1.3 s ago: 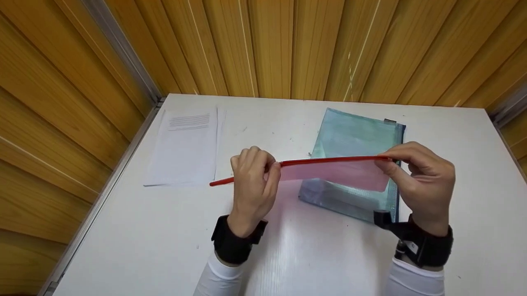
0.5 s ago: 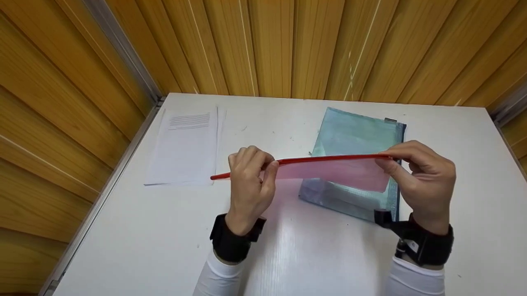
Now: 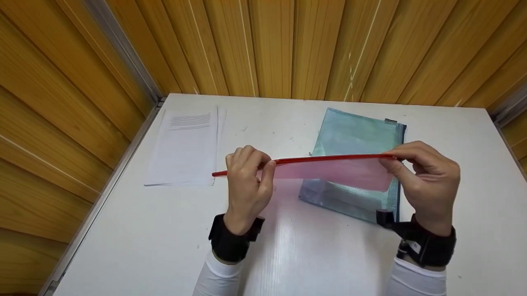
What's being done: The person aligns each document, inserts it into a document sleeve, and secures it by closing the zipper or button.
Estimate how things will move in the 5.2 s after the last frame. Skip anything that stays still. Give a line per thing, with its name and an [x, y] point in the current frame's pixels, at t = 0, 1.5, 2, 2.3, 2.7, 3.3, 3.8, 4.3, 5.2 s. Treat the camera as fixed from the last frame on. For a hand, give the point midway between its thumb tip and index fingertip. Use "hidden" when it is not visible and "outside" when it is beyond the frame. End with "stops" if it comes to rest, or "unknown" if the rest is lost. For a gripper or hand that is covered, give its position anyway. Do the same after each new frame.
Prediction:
pink mesh document sleeve with red zipper: [312, 169] [319, 167] [320, 166] stops
left hand: [277, 166] [255, 160] [246, 158] [242, 157] [239, 156] [233, 155] [228, 155] [223, 154] [227, 152]
right hand: [389, 159] [398, 156] [399, 155] [400, 154] [402, 154] [403, 154] [406, 154] stops

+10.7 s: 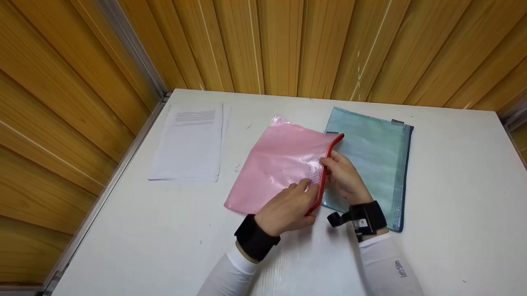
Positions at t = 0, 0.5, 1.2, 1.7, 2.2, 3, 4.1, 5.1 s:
pink mesh document sleeve with red zipper: [281, 166] [276, 161] [268, 154] [268, 154] [268, 154] [269, 153] [285, 153] [251, 161]
left hand: [318, 207] [311, 196] [303, 185] [301, 185] [299, 185] [298, 182] [307, 167] [219, 169]
right hand: [324, 157] [316, 164] [309, 170] [308, 173] [307, 176] [307, 177] [322, 143] [292, 172]

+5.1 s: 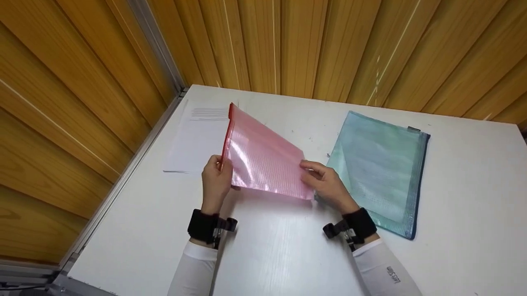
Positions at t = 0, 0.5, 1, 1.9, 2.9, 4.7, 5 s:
pink mesh document sleeve with red zipper: [265, 159] [273, 152] [269, 162] [267, 148] stops
left hand: [234, 164] [241, 154] [238, 178] [240, 171] [242, 178] [227, 172] [226, 165]
right hand: [306, 173] [318, 158] [322, 166] [322, 136] [320, 160] [309, 176] [309, 176]

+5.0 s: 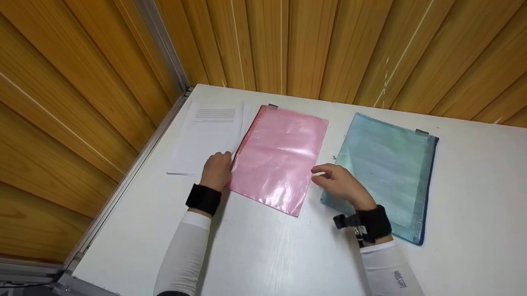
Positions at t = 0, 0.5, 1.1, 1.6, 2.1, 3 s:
stack of white printed sheets: [207, 137] [208, 138] [209, 138] [232, 142] [257, 150] [294, 164]
left hand: [231, 166] [228, 167] [225, 162] [242, 163] [266, 175] [320, 204]
right hand: [316, 178] [310, 185] [309, 185] [312, 184] [312, 175] [325, 169]

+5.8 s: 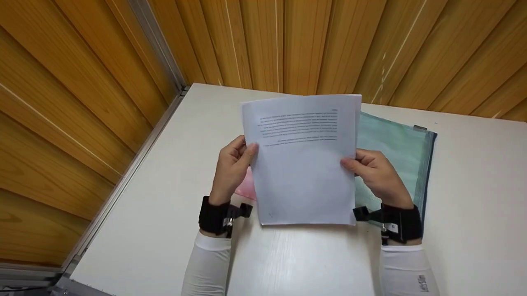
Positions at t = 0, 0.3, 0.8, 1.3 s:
stack of white printed sheets: [303, 160] [298, 164] [299, 171] [305, 170]
right hand: [343, 158] [337, 165] [341, 160] [349, 148]

